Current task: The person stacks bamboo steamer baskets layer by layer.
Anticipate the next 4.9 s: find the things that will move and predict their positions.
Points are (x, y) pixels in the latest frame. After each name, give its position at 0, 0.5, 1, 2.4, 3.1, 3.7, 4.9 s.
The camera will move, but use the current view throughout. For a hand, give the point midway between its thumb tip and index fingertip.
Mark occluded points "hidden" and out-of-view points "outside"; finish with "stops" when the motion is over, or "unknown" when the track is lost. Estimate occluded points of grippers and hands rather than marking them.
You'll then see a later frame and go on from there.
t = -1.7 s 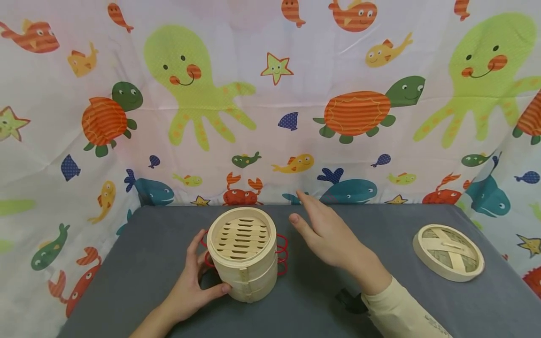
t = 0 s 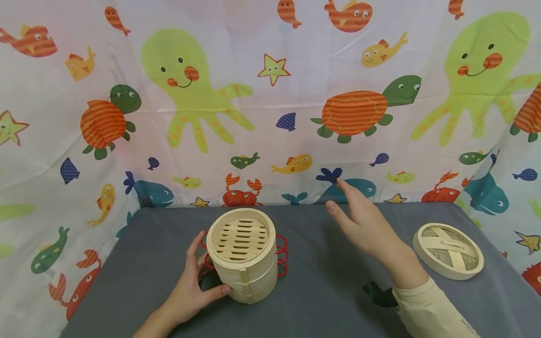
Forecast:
right hand: (332, 190) (337, 191) (347, 191) (353, 183) (370, 186) (384, 190) (416, 206)

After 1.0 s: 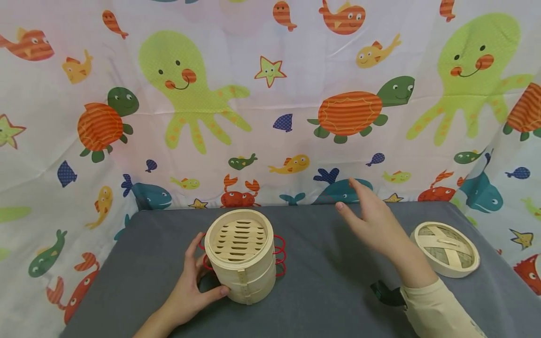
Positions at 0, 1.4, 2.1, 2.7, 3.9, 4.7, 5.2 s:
right hand: (343, 190) (349, 182) (366, 186) (380, 190) (412, 205) (431, 222) (439, 236)

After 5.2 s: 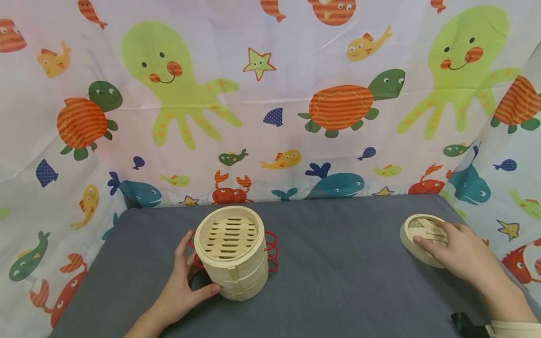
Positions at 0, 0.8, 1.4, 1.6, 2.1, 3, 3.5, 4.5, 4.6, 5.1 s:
round woven bamboo steamer lid: (432, 239) (432, 239) (432, 239) (431, 238) (432, 235) (425, 232) (423, 227) (411, 216) (408, 215) (393, 208)
right hand: (428, 229) (428, 236) (428, 238) (427, 238) (427, 235) (419, 229) (417, 225) (403, 215) (401, 214) (387, 213)

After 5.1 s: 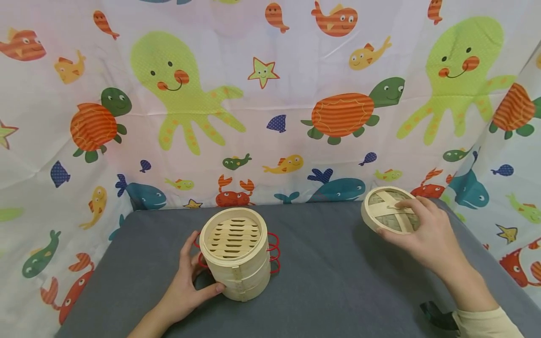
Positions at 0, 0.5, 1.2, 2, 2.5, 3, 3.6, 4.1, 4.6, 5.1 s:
round woven bamboo steamer lid: (392, 211) (378, 210) (356, 210) (334, 205) (318, 204) (297, 204) (287, 204) (282, 204) (271, 207) (259, 211)
right hand: (388, 217) (373, 219) (351, 222) (330, 219) (317, 218) (295, 220) (286, 221) (279, 221) (268, 224) (257, 227)

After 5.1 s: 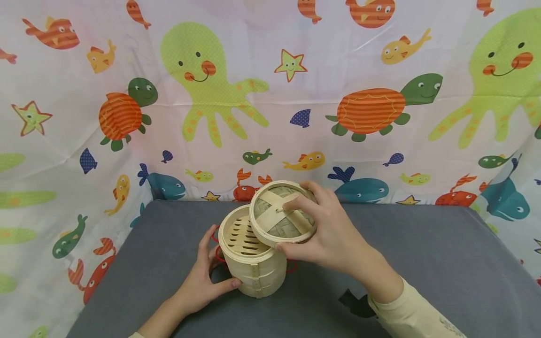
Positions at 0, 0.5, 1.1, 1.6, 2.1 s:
round woven bamboo steamer lid: (283, 213) (274, 215) (260, 219) (252, 222) (250, 223)
right hand: (282, 230) (273, 231) (261, 234) (253, 238) (251, 238)

